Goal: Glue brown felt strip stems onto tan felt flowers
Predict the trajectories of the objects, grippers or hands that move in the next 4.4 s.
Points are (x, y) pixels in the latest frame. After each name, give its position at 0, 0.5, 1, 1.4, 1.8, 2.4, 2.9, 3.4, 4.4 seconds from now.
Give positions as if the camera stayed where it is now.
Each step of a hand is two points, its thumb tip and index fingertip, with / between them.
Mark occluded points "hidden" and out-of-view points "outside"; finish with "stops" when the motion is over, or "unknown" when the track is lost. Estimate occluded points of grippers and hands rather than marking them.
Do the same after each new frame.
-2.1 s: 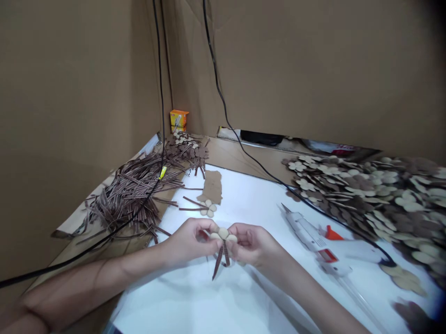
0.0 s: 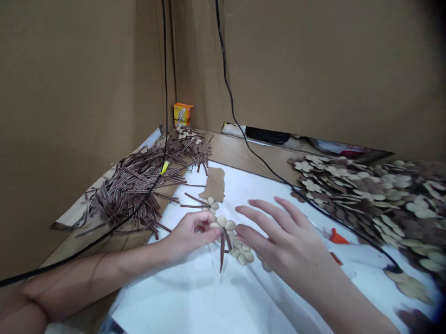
right hand: (248, 230)/(239, 232) (233, 240)/(222, 236) (243, 229)/(228, 217) (265, 263)/(257, 262) (297, 271)/(236, 265) (268, 225)/(245, 214) (237, 221)/(239, 226) (243, 218)/(248, 223) (255, 216)/(257, 221)

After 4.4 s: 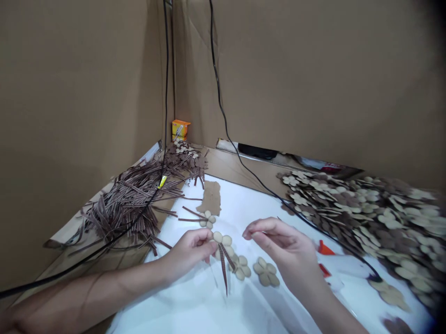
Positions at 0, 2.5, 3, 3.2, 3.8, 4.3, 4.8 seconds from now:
tan felt flower with brown stems: (220, 241) (225, 253) (225, 251) (223, 251) (218, 245) (220, 245) (216, 243)
left hand: (222, 242)/(222, 252) (224, 250)/(216, 261) (225, 247)/(213, 260) (224, 244)/(210, 258) (222, 242)/(215, 244) (224, 243)/(218, 244) (227, 246)/(218, 253)

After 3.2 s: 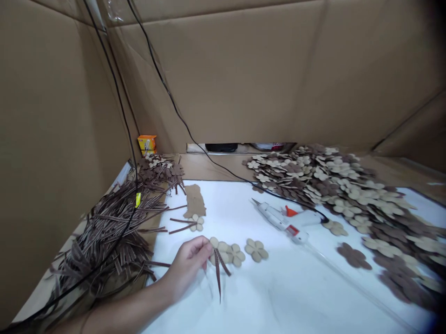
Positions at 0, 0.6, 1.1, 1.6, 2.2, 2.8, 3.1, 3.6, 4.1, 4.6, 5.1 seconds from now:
tan felt flower with brown stems: (216, 248) (210, 243) (212, 243) (208, 243) (208, 243) (206, 244) (208, 244) (211, 245) (210, 241) (199, 227) (199, 226)
left hand: (214, 241)/(207, 258) (213, 239)/(208, 244) (214, 240)/(210, 243) (218, 242)/(213, 251) (216, 239)/(209, 251) (211, 240)/(204, 251) (214, 239)/(208, 252) (215, 242)/(211, 253) (216, 244)/(214, 252) (203, 227)/(202, 234) (203, 226)/(203, 231)

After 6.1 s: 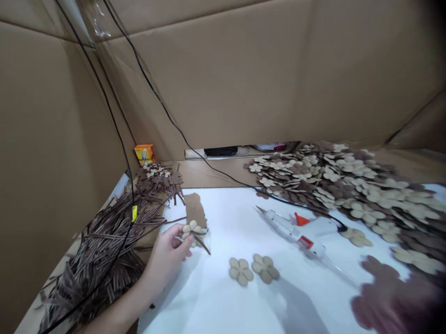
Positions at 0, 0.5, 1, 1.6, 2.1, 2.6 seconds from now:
white hot glue gun: (303, 232) (303, 232) (300, 234) (339, 288) (335, 317) (330, 316)

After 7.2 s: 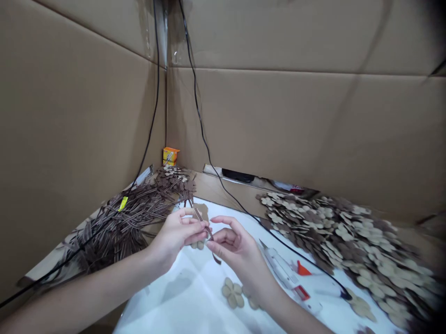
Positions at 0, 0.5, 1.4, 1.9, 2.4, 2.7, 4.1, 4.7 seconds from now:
brown felt strip: (206, 229) (218, 238) (215, 250) (209, 253) (208, 249) (209, 247) (213, 258) (220, 294)
left hand: (210, 222)/(199, 217) (213, 238)/(220, 228) (218, 252)/(216, 263) (221, 260)/(218, 267) (218, 252)/(215, 260) (215, 245)/(212, 255) (216, 250)/(216, 260) (231, 279)/(227, 287)
right hand: (208, 241)/(213, 222) (214, 243)/(220, 228) (215, 246)/(214, 240) (210, 244)/(212, 248) (207, 238)/(209, 240) (206, 239)/(207, 241) (215, 242)/(215, 251) (226, 270)/(228, 277)

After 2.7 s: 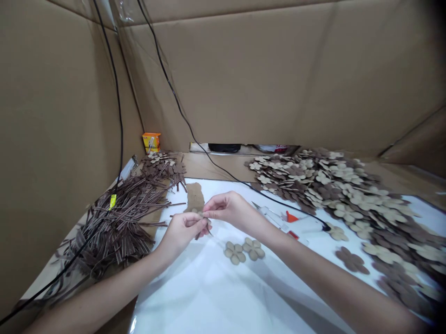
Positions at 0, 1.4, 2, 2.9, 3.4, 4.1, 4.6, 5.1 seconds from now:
tan felt flower: (235, 252) (235, 252) (235, 252) (235, 252) (235, 252) (237, 245) stops
brown felt strip: (207, 222) (212, 232) (224, 260) (228, 248) (229, 249) (235, 248) (234, 254) (234, 261)
left hand: (212, 219)/(212, 228) (214, 224)/(215, 232) (232, 245)/(229, 252) (230, 248)/(225, 254) (232, 249)/(227, 256) (232, 248)/(227, 254) (241, 249)/(236, 260) (241, 248)/(236, 261)
right hand: (203, 216)/(204, 217) (211, 217)/(213, 224) (226, 238)/(229, 243) (240, 262)/(246, 252) (242, 259)/(238, 241) (246, 246)/(243, 251) (244, 245)/(243, 255) (240, 239)/(241, 245)

